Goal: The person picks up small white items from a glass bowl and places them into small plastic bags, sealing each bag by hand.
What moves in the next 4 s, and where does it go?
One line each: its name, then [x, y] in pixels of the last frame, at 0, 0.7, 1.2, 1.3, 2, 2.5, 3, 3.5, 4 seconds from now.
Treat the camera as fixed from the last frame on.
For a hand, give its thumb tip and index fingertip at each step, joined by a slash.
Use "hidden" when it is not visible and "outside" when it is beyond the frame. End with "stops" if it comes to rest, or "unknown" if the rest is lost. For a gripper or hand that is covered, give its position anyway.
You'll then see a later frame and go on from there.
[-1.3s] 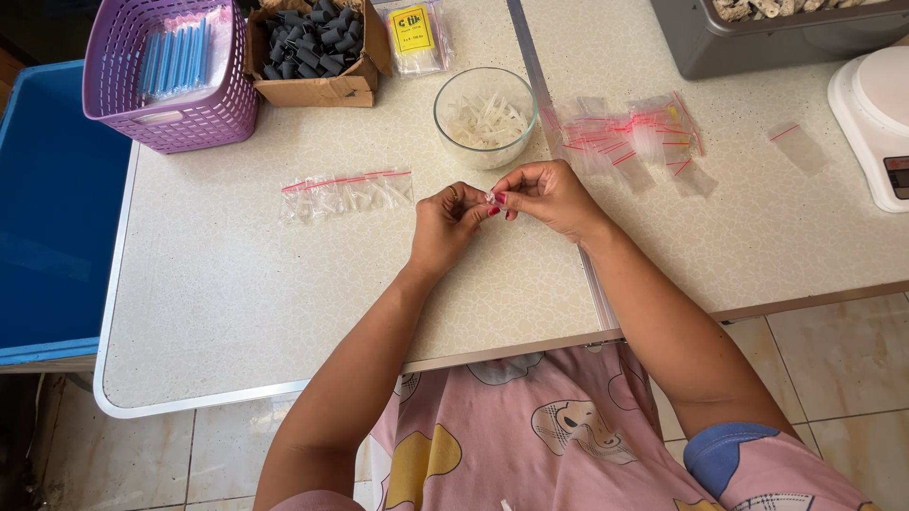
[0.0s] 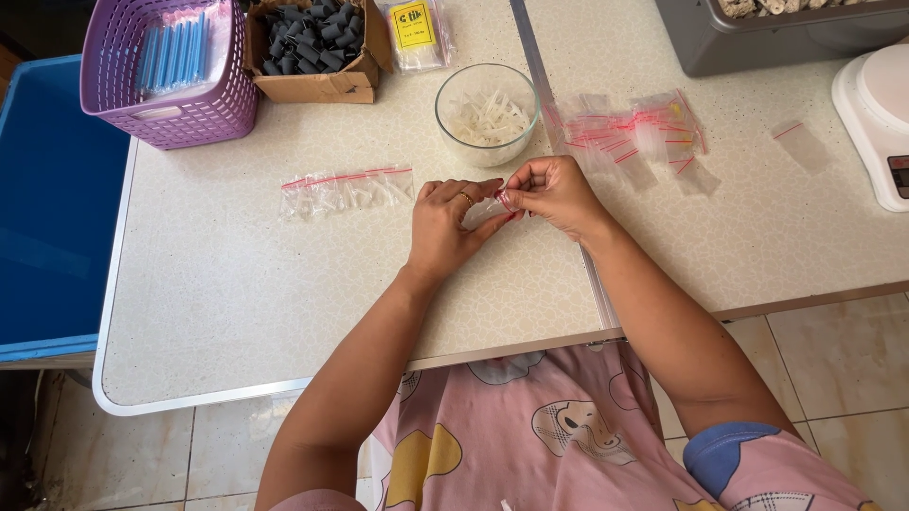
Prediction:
small clear zip bag with red seal: [489, 209] [478, 200] [476, 201] [476, 201] [470, 197] [462, 199] [468, 203] stops
small white plastic piece: hidden hidden hidden hidden [506, 113] [510, 178] [496, 183] [492, 195] hidden
left hand: [508, 214]/[499, 186] [498, 205]/[488, 186] [500, 202]/[490, 176] [500, 203]/[489, 175] [493, 198]/[473, 192] [486, 201]/[475, 180] [490, 206]/[479, 181] stops
right hand: [495, 200]/[505, 189] [482, 126]/[473, 122] [465, 128]/[467, 130] [468, 132]/[468, 130] [506, 126]/[501, 121] [511, 175]/[503, 176] [512, 186]/[515, 191] [503, 196]/[516, 201] [496, 185]/[508, 196]

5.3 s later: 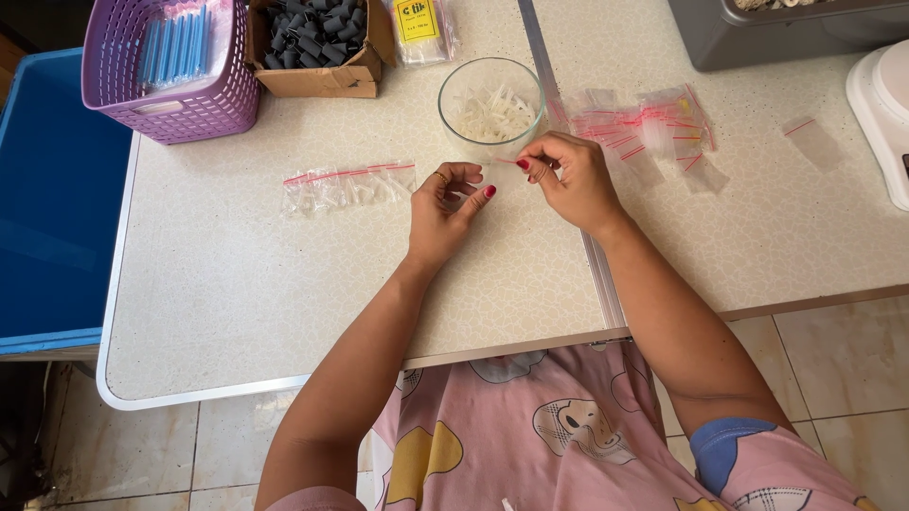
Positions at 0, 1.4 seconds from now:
small clear zip bag with red seal: [500, 162] [492, 180]
left hand: [496, 191]/[479, 173] [480, 177]/[478, 178]
right hand: [517, 157]/[519, 163] [509, 179]/[508, 179]

